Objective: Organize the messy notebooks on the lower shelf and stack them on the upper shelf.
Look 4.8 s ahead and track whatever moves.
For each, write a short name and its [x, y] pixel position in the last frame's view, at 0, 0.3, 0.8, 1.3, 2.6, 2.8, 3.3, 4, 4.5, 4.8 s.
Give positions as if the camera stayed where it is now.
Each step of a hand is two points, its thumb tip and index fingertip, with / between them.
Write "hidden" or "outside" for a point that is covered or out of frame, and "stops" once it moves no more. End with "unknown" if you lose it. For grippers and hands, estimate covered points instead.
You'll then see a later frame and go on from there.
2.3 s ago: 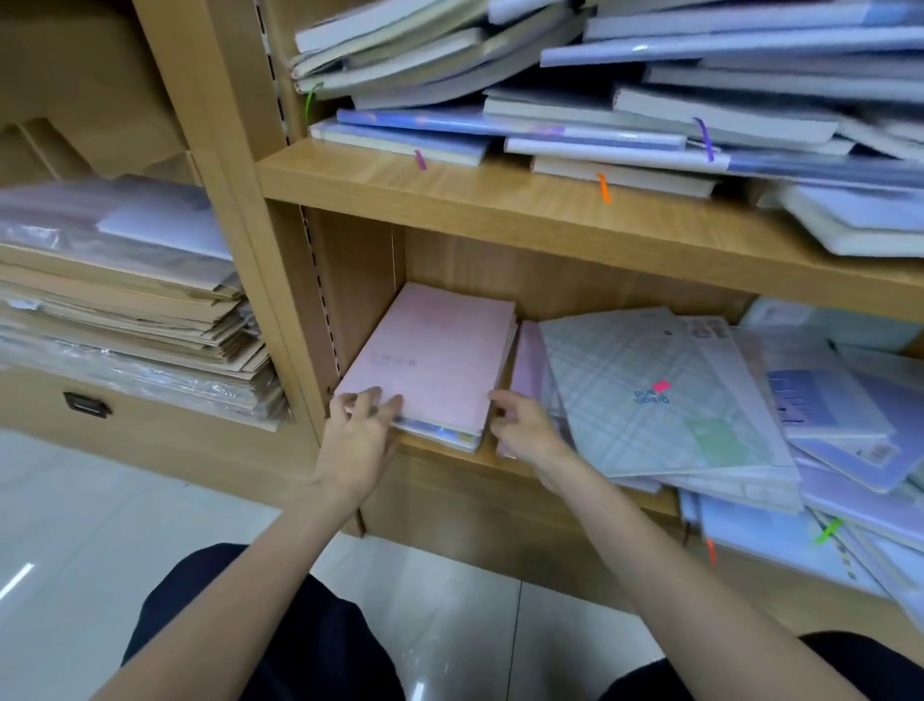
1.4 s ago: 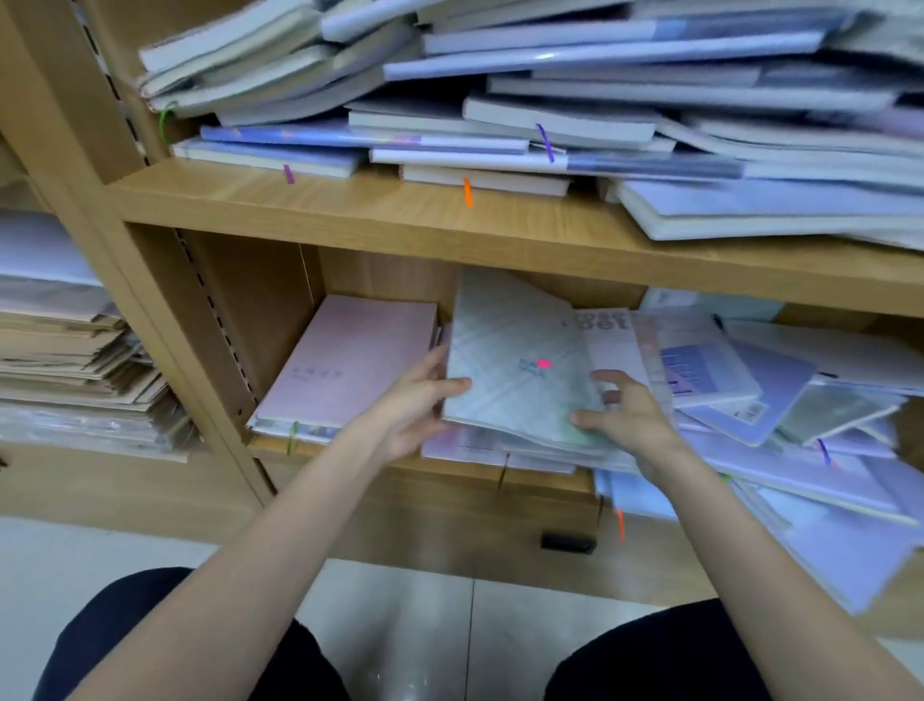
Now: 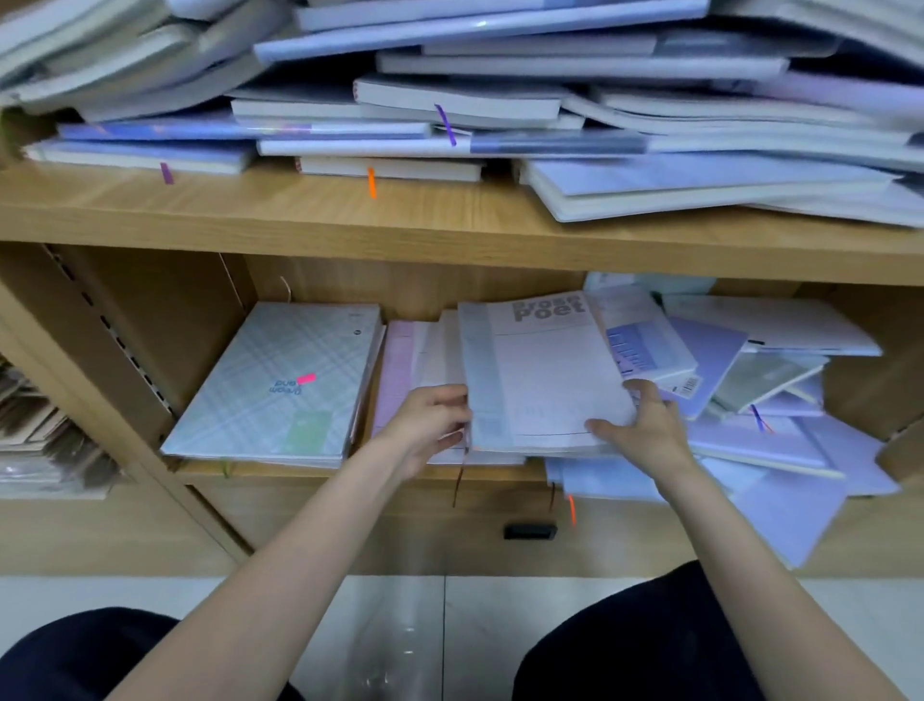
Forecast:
Prose Poet notebook with blue spine: [541, 373] [535, 364] [612, 356] [520, 349] [442, 365] stops
small white notebook: [437, 351] [437, 351] [457, 364] [326, 350] outside outside outside stops
Scenery notebook: hidden hidden [503, 346] [408, 343] [345, 356] stops
left hand: [470, 418]/[481, 394] [447, 410]/[453, 384] [443, 379]/[440, 378] [271, 352]/[276, 344] outside outside outside outside outside outside
right hand: [589, 420]/[625, 389] [580, 379]/[584, 371] [674, 366]/[670, 350] [587, 357]/[585, 345] outside outside outside outside outside outside

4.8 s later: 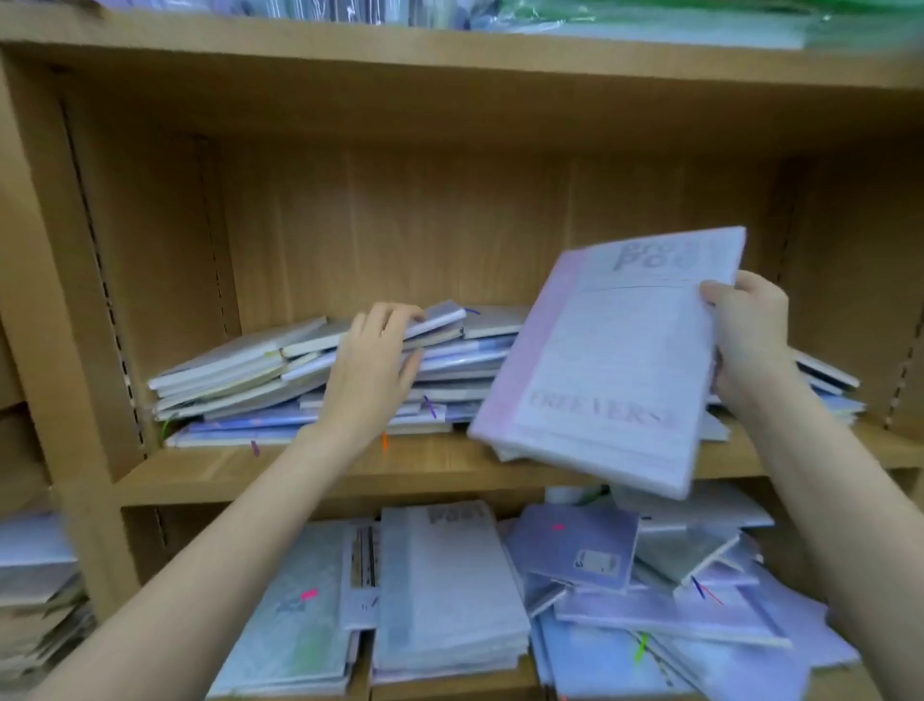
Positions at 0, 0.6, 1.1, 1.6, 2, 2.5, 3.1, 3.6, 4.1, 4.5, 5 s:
Prose Poet notebook with blue spine: [448, 574] [448, 574] [448, 574] [448, 574] [448, 574] [448, 574] hidden hidden [383, 601] hidden hidden
Prose Poet notebook with pink spine: [614, 354] outside [444, 575] [441, 571] [437, 552] [443, 579] [412, 683] [412, 683] [412, 683] hidden hidden
Scenery notebook: [360, 574] [360, 574] [360, 574] [359, 572] [359, 539] [269, 623] [287, 643] [430, 563] [463, 572] [447, 571] [430, 558]
left hand: [411, 348]/[420, 320] [358, 672]/[352, 646] [375, 602]/[376, 577] [359, 585]/[354, 584] [358, 557]/[350, 546] [199, 644]/[176, 657] outside [325, 681]/[320, 658] [397, 690]/[370, 592] [394, 672]/[384, 576] [444, 617]/[441, 567]
right hand: [700, 293]/[684, 284] [490, 607]/[479, 605] [496, 568]/[496, 530] [422, 670]/[412, 608] [431, 631]/[420, 561] [435, 658]/[410, 607] [455, 564]/[426, 580] [469, 541]/[469, 528] [505, 582]/[518, 545] [488, 585]/[508, 569] [521, 578]/[509, 546]

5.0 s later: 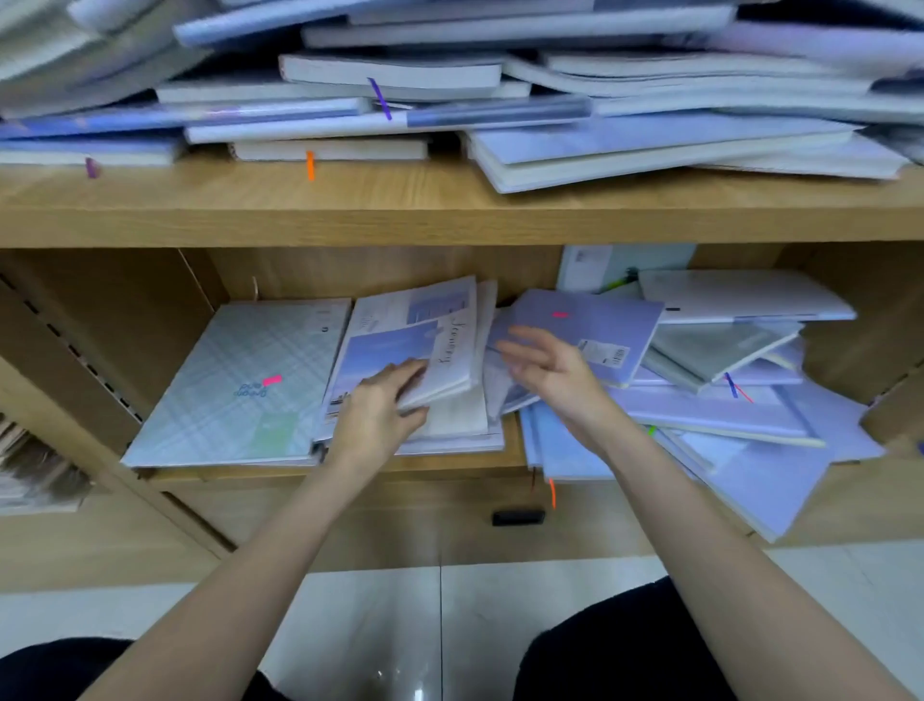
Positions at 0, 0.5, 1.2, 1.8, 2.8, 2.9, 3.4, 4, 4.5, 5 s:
Scenery notebook: [407, 344] [407, 329] [405, 298] [406, 326] [382, 355] stops
lavender notebook with purple spine: [498, 369] [498, 369] [457, 359] [591, 417] [443, 402] [439, 411] [447, 463] [335, 442] hidden outside
periwinkle notebook with picture cover: [585, 332] [585, 332] [585, 332] [585, 332] [575, 332] [573, 329] [469, 384] [354, 421] outside outside
left hand: [424, 404]/[422, 353] [412, 392]/[406, 346] [408, 352]/[393, 315] [420, 385]/[419, 347] [390, 374]/[373, 344] [387, 387]/[365, 360] [377, 374]/[400, 389] [256, 489]/[304, 389] outside outside
right hand: [518, 369]/[506, 333] [494, 410]/[505, 388] [473, 383]/[502, 364] [684, 383]/[700, 348] [585, 360]/[629, 337] [598, 340]/[641, 344] [549, 444]/[524, 433] [431, 438]/[443, 396] outside outside

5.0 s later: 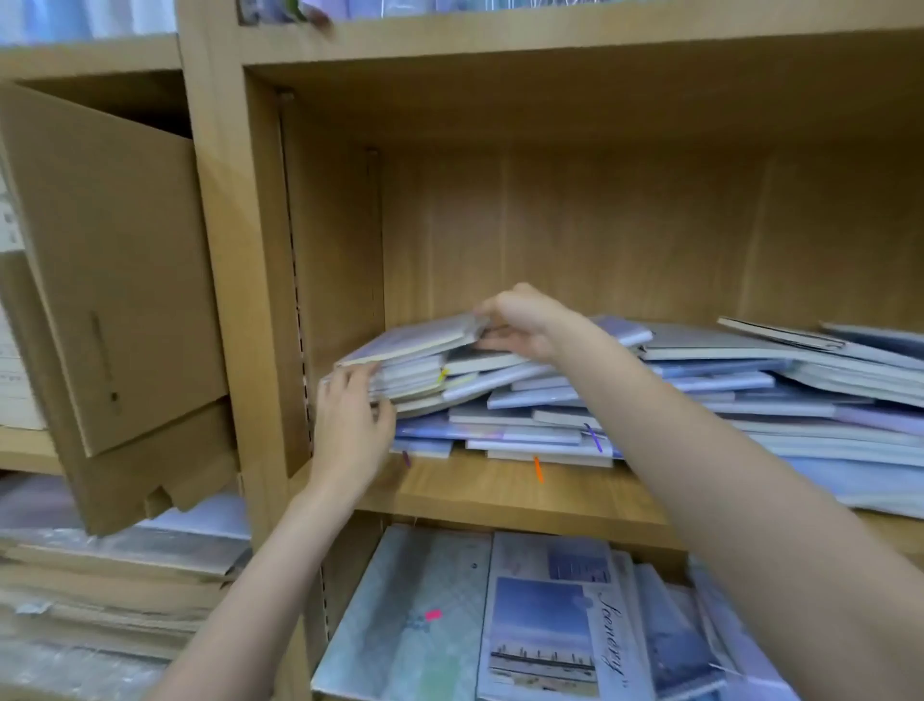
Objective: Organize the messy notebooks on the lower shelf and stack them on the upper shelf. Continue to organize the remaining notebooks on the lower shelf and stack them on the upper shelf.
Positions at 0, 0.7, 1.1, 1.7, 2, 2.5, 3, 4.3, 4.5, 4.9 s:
lavender notebook with purple spine: [414, 347] [437, 351] stops
periwinkle notebook with picture cover: [409, 340] [389, 349] stops
purple plaid notebook: [700, 340] [700, 340] [700, 340] [700, 340] [700, 340] [700, 340] [700, 340] [857, 402] [832, 391] [894, 320]
glossy Scenery notebook: [635, 387] [635, 387] [632, 383] [617, 395] [620, 400] [624, 383] [631, 441] [622, 474] [630, 477] [573, 507]
white and navy notebook: hidden [686, 361] [686, 361] [686, 361] [686, 361] [715, 339] [798, 469] stops
left hand: [382, 395]/[379, 358] [586, 404]/[579, 345] [600, 379]/[585, 336] [592, 375]/[575, 336] [588, 374]/[573, 335] [568, 407]/[575, 383] [552, 483]/[562, 435] [579, 483]/[624, 409] [570, 494]/[641, 425] [553, 529]/[613, 464]
right hand: [475, 318]/[482, 308] [760, 402]/[757, 385] [742, 394]/[757, 378] [743, 418]/[723, 376] [760, 404]/[713, 406] [737, 354]/[694, 345] [747, 438]/[720, 369] [858, 467]/[815, 409] [921, 426]/[854, 333] outside

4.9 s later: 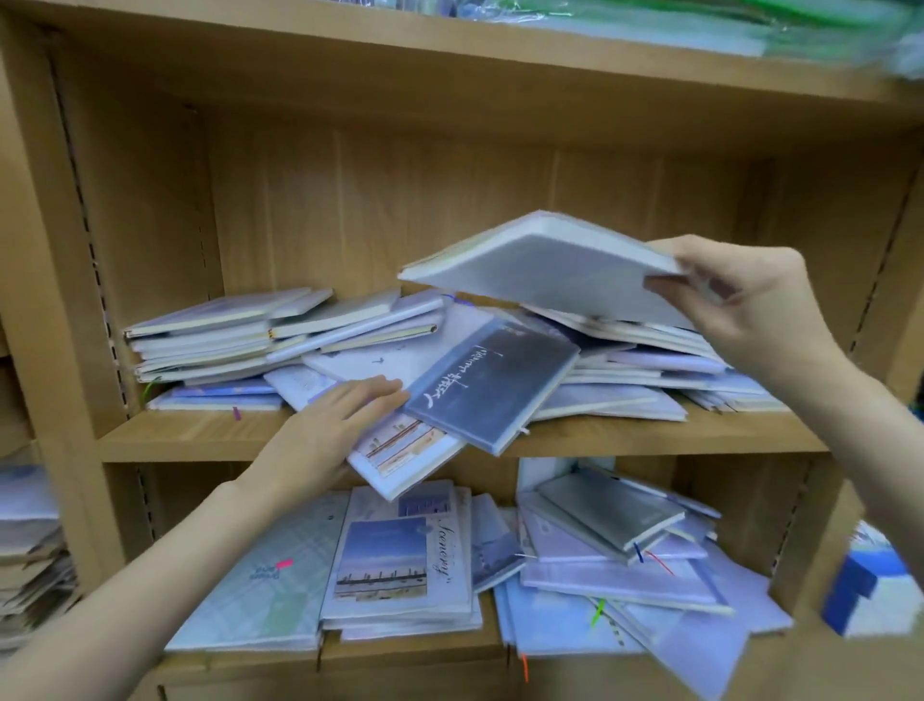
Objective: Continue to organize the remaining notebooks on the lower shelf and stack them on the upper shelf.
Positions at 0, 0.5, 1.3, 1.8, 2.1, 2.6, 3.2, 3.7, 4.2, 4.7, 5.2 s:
purple plaid notebook: [556, 267] [498, 461] [529, 552] [513, 449] [516, 491] [486, 566] outside [445, 617] [433, 563] [426, 558] [472, 517]
glossy Scenery notebook: [383, 434] [324, 426] [324, 426] [336, 453] [331, 457] [320, 510] outside [276, 606] [265, 582] [265, 588] [395, 563]
white notebook with blue label: [390, 354] [390, 354] [390, 354] [390, 354] [390, 354] [382, 418] [312, 546] [435, 471] hidden hidden hidden
left hand: [365, 453]/[405, 391] [303, 471]/[298, 440] [381, 516]/[386, 495] [378, 471]/[368, 457] [386, 444]/[311, 453] [362, 505]/[306, 465] [229, 670]/[238, 620] [240, 572]/[243, 538] [221, 558]/[235, 527] [219, 578]/[232, 544] [347, 550]/[337, 535]
right hand: [648, 280]/[633, 258] [572, 416]/[536, 406] [612, 504]/[626, 435] [578, 382]/[585, 377] [571, 410]/[585, 400] [512, 460]/[528, 451] [422, 603]/[440, 595] [503, 538]/[510, 536] [474, 492]/[480, 486] [459, 571]/[479, 554] [573, 576]/[565, 566]

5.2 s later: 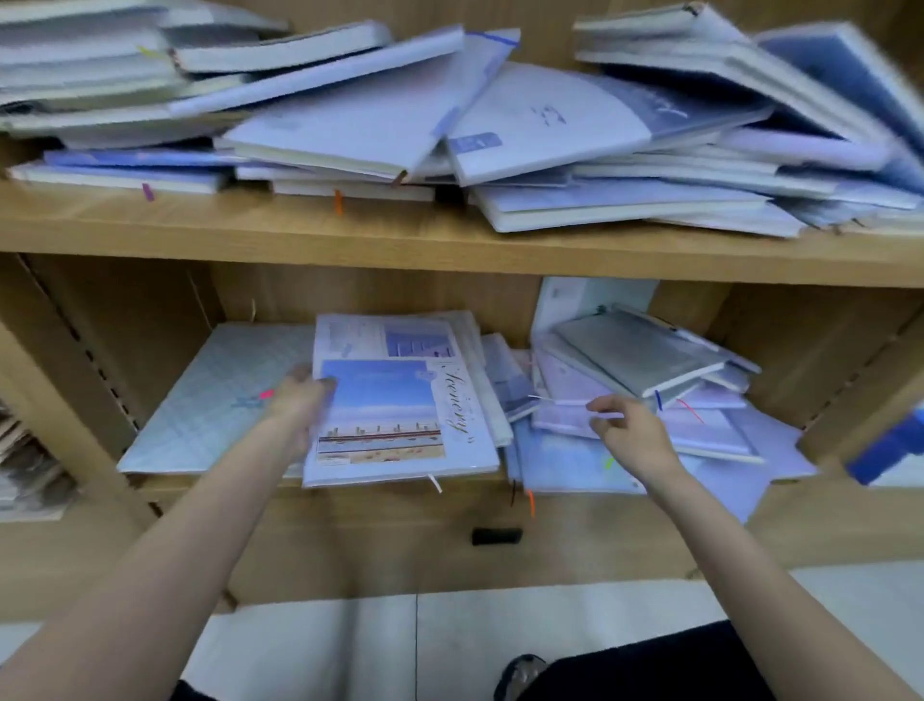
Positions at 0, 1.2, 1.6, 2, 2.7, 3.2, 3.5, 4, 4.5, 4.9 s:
white and navy notebook: [585, 119] [585, 119] [585, 119] [585, 119] [585, 119] [585, 119] [585, 119] [585, 119] [585, 119] [563, 108]
grey notebook with blue ribbon: [635, 351] [604, 338] [549, 385] [555, 385] [572, 392] [408, 305] [484, 58] outside outside outside
grey notebook with red ribbon: [592, 370] [591, 341] [571, 446] [569, 443] [534, 489] [182, 420] [141, 125] outside outside outside
pale lavender notebook with brown ribbon: [361, 123] [361, 123] [361, 123] [361, 123] [361, 123] [361, 123] [361, 123] [361, 123] [387, 116] [396, 81]
left hand: [336, 383]/[324, 367] [516, 428]/[498, 421] [506, 402]/[510, 406] [532, 423]/[537, 412] [551, 431]/[540, 410] [93, 342]/[218, 299] [22, 54]/[100, 101] outside [370, 68]/outside [397, 91]/[396, 27]
right hand: [596, 420]/[586, 410] [620, 372]/[639, 361] [578, 401]/[589, 416] [581, 403]/[614, 403] [645, 440]/[628, 427] [523, 283]/[493, 298] [603, 61]/[543, 67] outside outside [617, 213]/[580, 140]

